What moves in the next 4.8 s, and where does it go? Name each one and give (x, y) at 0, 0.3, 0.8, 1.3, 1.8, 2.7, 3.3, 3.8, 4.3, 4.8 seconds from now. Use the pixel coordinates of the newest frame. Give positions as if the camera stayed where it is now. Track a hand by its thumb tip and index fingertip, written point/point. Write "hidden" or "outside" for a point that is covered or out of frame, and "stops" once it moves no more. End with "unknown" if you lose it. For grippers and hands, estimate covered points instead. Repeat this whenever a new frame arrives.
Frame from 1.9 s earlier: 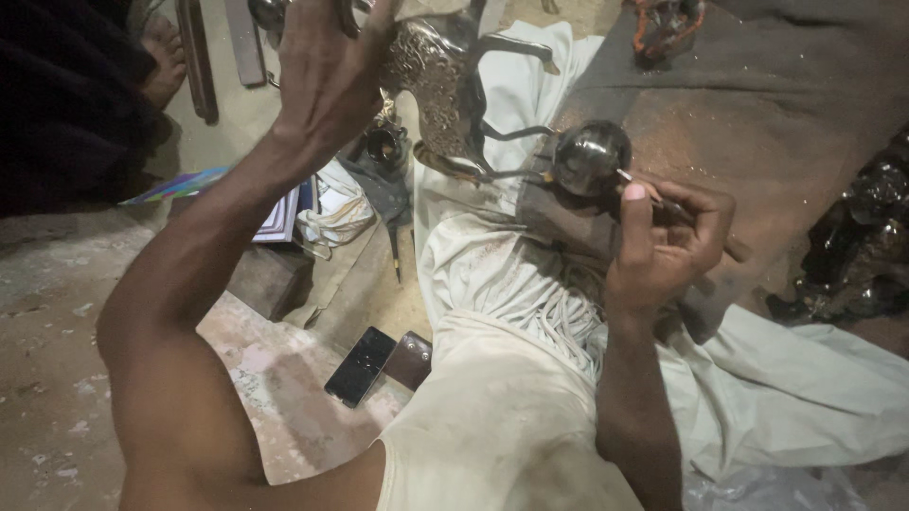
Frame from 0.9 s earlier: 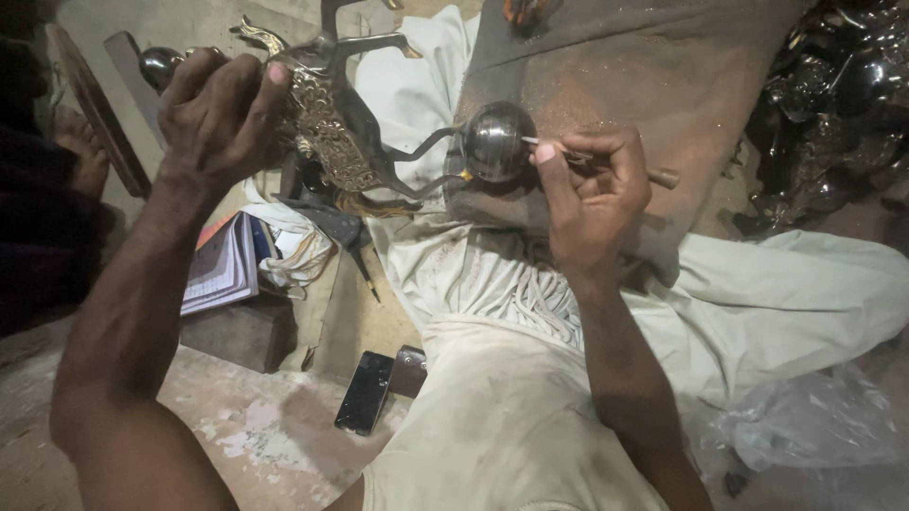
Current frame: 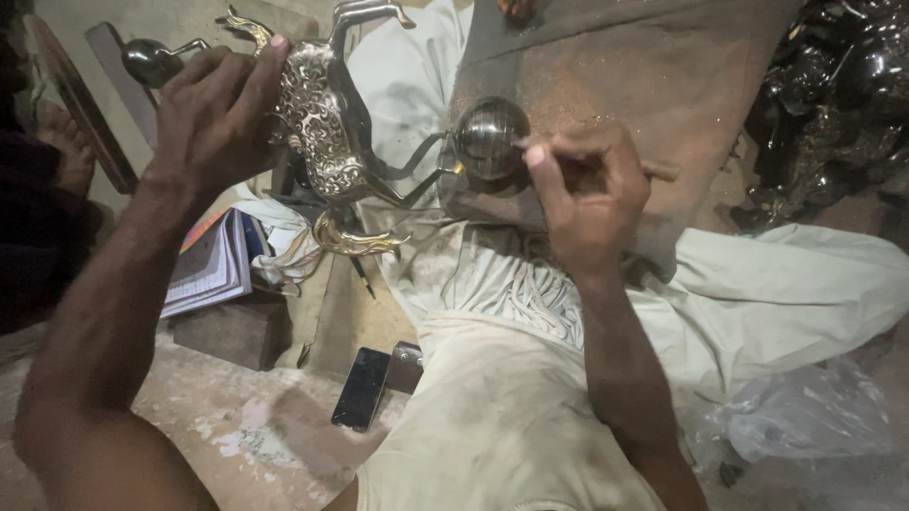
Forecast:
metal horse figurine on a ball: (321, 121) (326, 124) (330, 132) (337, 150) (341, 155) (326, 140) (344, 125) (347, 134) (338, 156) (342, 140)
left hand: (290, 99)/(293, 20) (298, 130)/(304, 25) (290, 151)/(315, 53) (298, 171)/(337, 95) (306, 170)/(350, 108) (302, 198)/(320, 175) (328, 141)/(321, 129) (334, 204)/(311, 124) (299, 185)/(302, 101) (307, 169)/(341, 117)
right hand: (539, 151)/(557, 149) (538, 149)/(554, 144) (535, 154)/(549, 150) (539, 158)/(556, 155) (548, 150)/(560, 147) (529, 158)/(545, 151) (539, 139)/(559, 130) (546, 139)/(565, 131) (556, 144)/(582, 133) (552, 159)/(579, 150)

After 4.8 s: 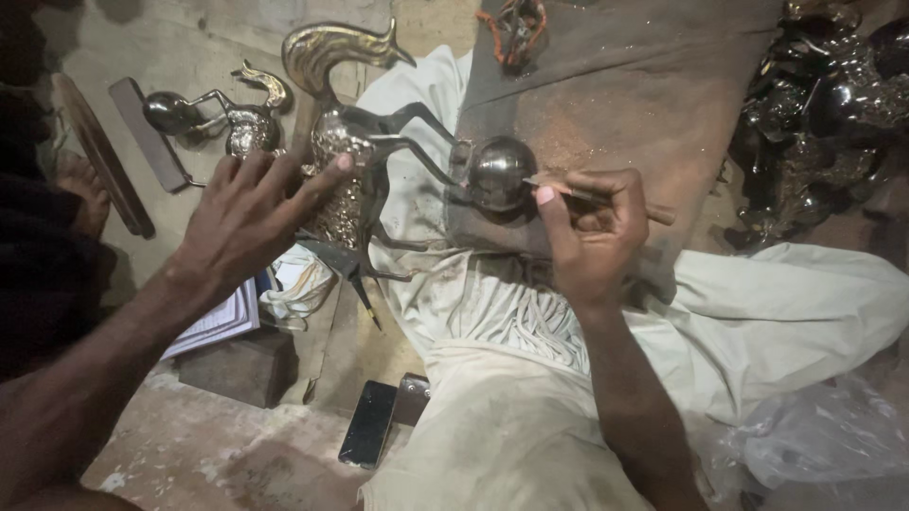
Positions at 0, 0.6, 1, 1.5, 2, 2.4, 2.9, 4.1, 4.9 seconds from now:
metal horse figurine on a ball: (349, 177) (344, 173) (343, 170) (345, 169) (342, 180) (341, 182) (340, 186) (334, 185) (323, 171)
wooden-handled engraving tool: (599, 199) (600, 180) (601, 180) (598, 197) (597, 201) (597, 206) (596, 198) (600, 184) (615, 192)
left hand: (316, 206)/(349, 156) (334, 189)/(360, 153) (338, 178)/(365, 147) (331, 195)/(357, 145) (309, 204)/(350, 146) (292, 217)/(341, 146) (288, 223)/(345, 148) (314, 224)/(351, 178) (270, 203)/(326, 145)
right hand: (550, 189)/(575, 180) (549, 169)/(570, 163) (547, 176)/(565, 172) (545, 194)/(565, 189) (543, 190)/(560, 188) (541, 189)/(558, 186) (539, 188)/(556, 186) (542, 184)/(559, 178) (553, 195)/(602, 176)

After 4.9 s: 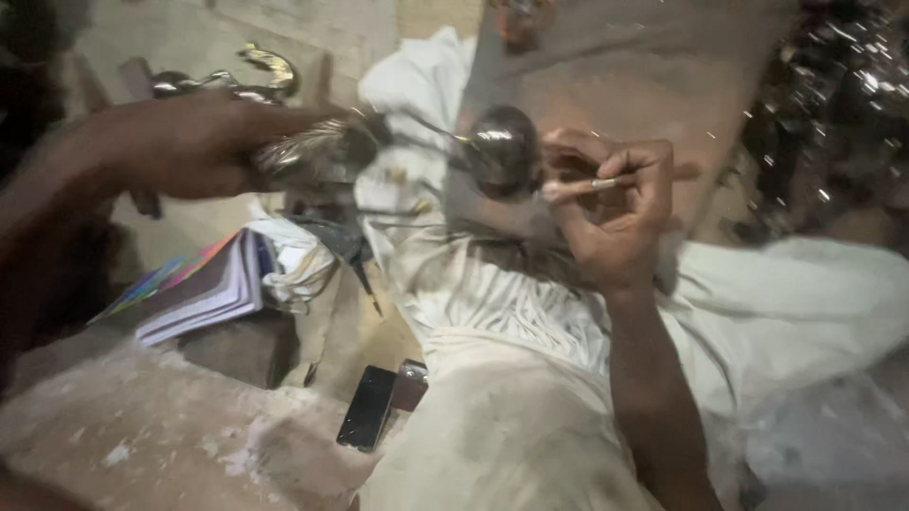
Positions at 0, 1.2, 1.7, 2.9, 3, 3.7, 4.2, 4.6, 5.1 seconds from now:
metal horse figurine on a ball: (253, 89) (253, 89) (253, 117) (340, 180) (321, 180) (336, 179) (326, 182) (332, 165) (333, 161)
wooden-handled engraving tool: (618, 180) hidden hidden (677, 272) (692, 268) (623, 207) (615, 197) (612, 180) (610, 184)
left hand: (269, 184)/(327, 127) outside (314, 117)/(213, 50) (364, 178)/(342, 135) (373, 198)/(383, 174) (379, 226)/(448, 248) (325, 203)/(433, 257) (323, 192)/(433, 247) (315, 194)/(427, 245)
right hand: (553, 182)/(605, 163) (878, 331)/outside (838, 295)/(898, 289) (613, 254)/(657, 209) (624, 240)/(649, 215) (565, 198)/(587, 185) (552, 196)/(562, 181) (546, 176)/(563, 170) (545, 180)/(561, 174)

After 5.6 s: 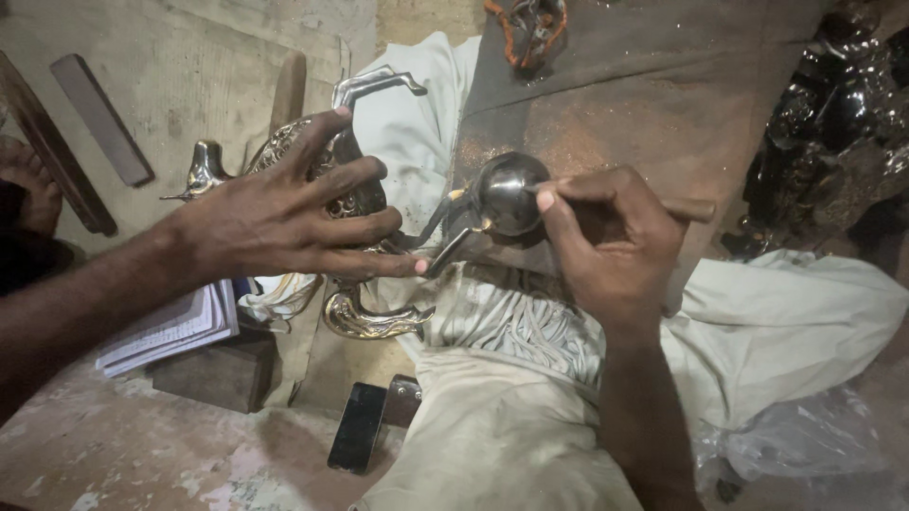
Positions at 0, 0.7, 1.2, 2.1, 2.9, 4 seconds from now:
metal horse figurine on a ball: (321, 185) (340, 200) (342, 209) (329, 221) (332, 225) (315, 202)
wooden-handled engraving tool: (622, 200) (617, 216) (614, 232) (628, 217) (624, 216) (618, 211)
left hand: (289, 214)/(423, 273) (332, 234)/(425, 269) (335, 259)/(424, 251) (360, 237)/(347, 238) (353, 223)/(347, 206) (371, 223)/(338, 163)
right hand: (551, 202)/(566, 197) (548, 210)/(558, 205) (543, 223)/(557, 222) (560, 208)/(584, 198) (551, 205)/(568, 207) (551, 210)/(563, 203)

